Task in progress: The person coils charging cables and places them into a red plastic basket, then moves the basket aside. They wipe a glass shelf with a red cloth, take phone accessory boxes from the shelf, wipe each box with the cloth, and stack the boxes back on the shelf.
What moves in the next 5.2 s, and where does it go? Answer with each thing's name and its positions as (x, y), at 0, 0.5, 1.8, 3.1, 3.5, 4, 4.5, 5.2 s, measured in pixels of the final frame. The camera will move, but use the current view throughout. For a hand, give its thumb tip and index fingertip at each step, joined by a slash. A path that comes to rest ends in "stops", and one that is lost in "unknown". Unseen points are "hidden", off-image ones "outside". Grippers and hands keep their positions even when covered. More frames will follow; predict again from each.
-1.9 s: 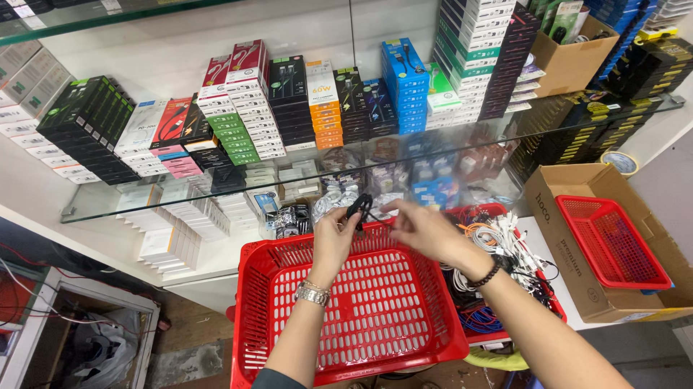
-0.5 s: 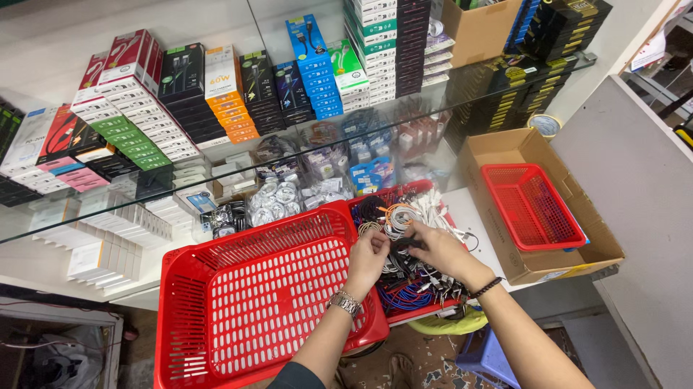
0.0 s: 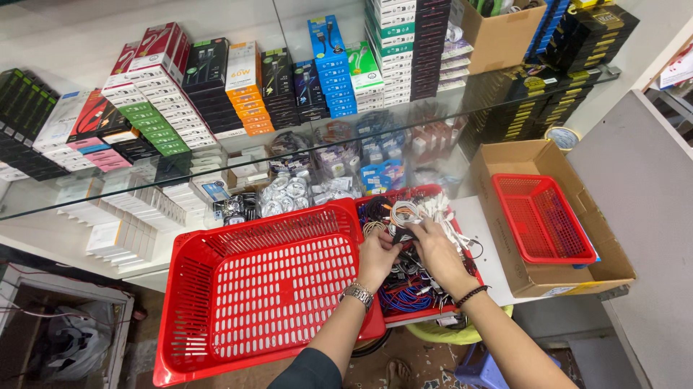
coiled black cable: (402, 236) hidden (397, 249) stops
large red plastic basket: (271, 292) (271, 292) (262, 280) (256, 277) (243, 285) (245, 282) (246, 282) (209, 282)
small red basket full of cables: (417, 256) (417, 256) (417, 256) (417, 256) (417, 256) (417, 256) (399, 258) (338, 271)
left hand: (400, 245)/(390, 242) (367, 238)/(365, 241) (216, 241)/(204, 226) (115, 259)/(128, 282) (110, 272)/(103, 267) (273, 295)/(270, 296) (289, 289)/(274, 284) (282, 264)/(266, 249)
right hand: (415, 244)/(408, 223) (385, 227)/(384, 213) (288, 247)/(303, 236) (281, 256)/(298, 227) (287, 262)/(304, 251) (319, 247)/(331, 236) (428, 240)/(420, 233) (367, 252)/(367, 243)

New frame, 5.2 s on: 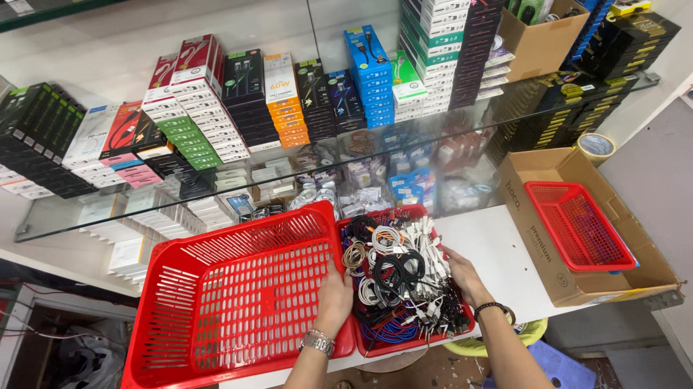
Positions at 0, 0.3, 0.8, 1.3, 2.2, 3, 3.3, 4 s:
large red plastic basket: (247, 297) (212, 300) (235, 262) (389, 237) (502, 269) (504, 260) stops
small red basket full of cables: (401, 281) (372, 294) (377, 312) (374, 326) (374, 326) (374, 326) (351, 305) (317, 291)
left hand: (348, 272)/(326, 255) (281, 282)/(264, 269) (339, 314)/(318, 284) outside outside (352, 290)/(349, 282) (270, 302)/(248, 302) (217, 287)/(220, 301)
right hand: (444, 256)/(438, 246) (418, 273)/(411, 258) (408, 275)/(397, 274) (506, 285)/(487, 260) (666, 322)/(641, 311) (483, 260)/(489, 235) (385, 260)/(390, 243) (363, 260)/(366, 248)

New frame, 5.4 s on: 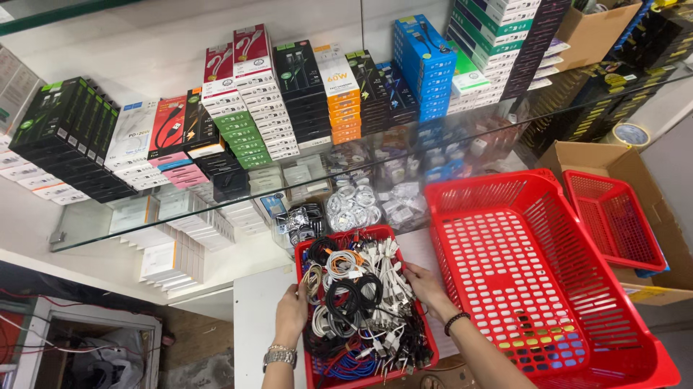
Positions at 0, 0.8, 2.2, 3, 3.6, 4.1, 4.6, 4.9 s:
small red basket full of cables: (363, 308) (555, 271) (508, 249) stops
red cloth: (290, 379) (290, 379) (290, 379) (290, 379) (290, 379) (290, 379) (282, 372) outside
left hand: (303, 279)/(299, 283) (505, 245)/(482, 238) (365, 278)/(367, 277) outside outside outside outside outside
right hand: (404, 270)/(397, 263) (629, 225)/(619, 218) (391, 266)/(390, 257) outside outside outside/(281, 382) (289, 384)/(284, 381) outside

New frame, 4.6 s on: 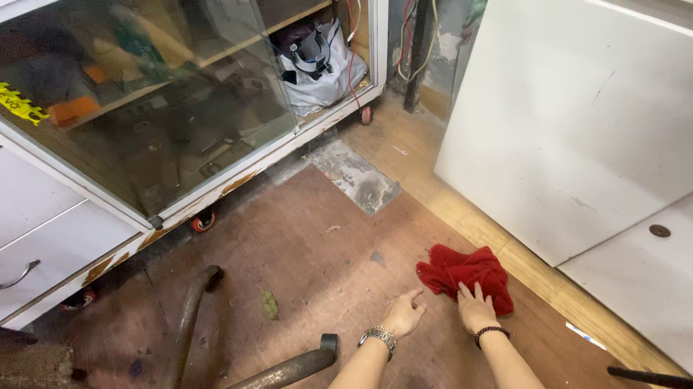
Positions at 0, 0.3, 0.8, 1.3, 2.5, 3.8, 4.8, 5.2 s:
red cloth: (466, 276) (439, 284) (413, 274) hidden hidden hidden hidden hidden
left hand: (428, 303)/(424, 285) (429, 270)/(413, 253) (416, 245)/(422, 246) unknown
right hand: (459, 302)/(451, 287) (421, 274)/(425, 269) (490, 301)/(485, 276) unknown

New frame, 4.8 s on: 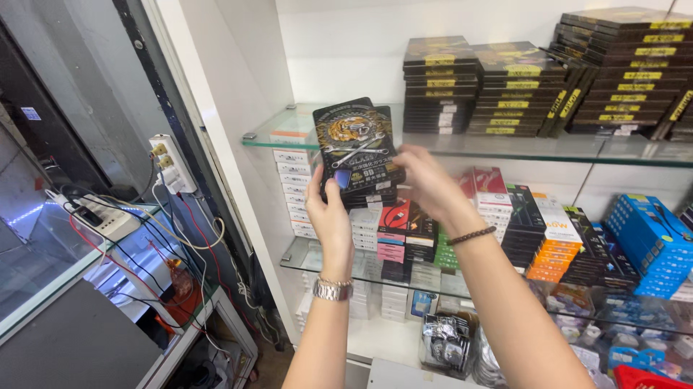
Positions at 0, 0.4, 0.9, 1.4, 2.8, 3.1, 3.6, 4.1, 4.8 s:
stack of black tiger-print screen protector packs: (357, 151) (403, 268) outside outside hidden hidden hidden outside outside
stack of black and gold elephant-print boxes: (440, 67) (440, 67) (440, 67) (440, 67) (440, 67) (440, 69) (430, 38) (455, 76) (428, 89)
left hand: (333, 180)/(323, 165) (378, 277)/(367, 261) (462, 379)/(445, 365) outside (436, 33)/(413, 83) (435, 37)/(396, 93) (409, 65)/(421, 88) (422, 68)/(412, 95) (402, 55)/(418, 82)
right hand: (395, 156)/(387, 156) (439, 267)/(430, 242) outside outside (474, 111)/(465, 112) (473, 107)/(458, 113) (497, 58)/(465, 89) (466, 68)/(459, 69) (455, 54)/(472, 85)

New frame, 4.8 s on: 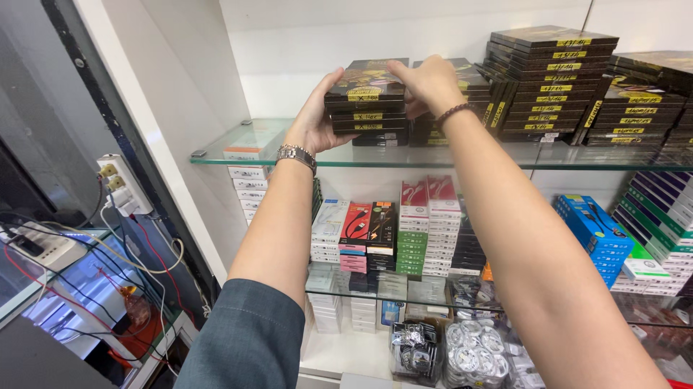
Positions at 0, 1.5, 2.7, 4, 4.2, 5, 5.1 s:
stack of black and gold elephant-print boxes: (368, 97) outside (409, 377) stops
stack of black tiger-print screen protector packs: (379, 138) hidden (382, 114) (381, 113) (381, 112) (361, 92) (356, 102)
left hand: (337, 65)/(359, 91) outside (360, 86)/(356, 114) (357, 82)/(364, 102) (362, 79)/(358, 104) (346, 94)/(325, 87) (335, 112)/(324, 101)
right hand: (390, 63)/(410, 93) outside (382, 128)/(379, 134) (372, 131)/(390, 132) (379, 128)/(395, 130) (399, 130)/(405, 128) (400, 125)/(401, 123)

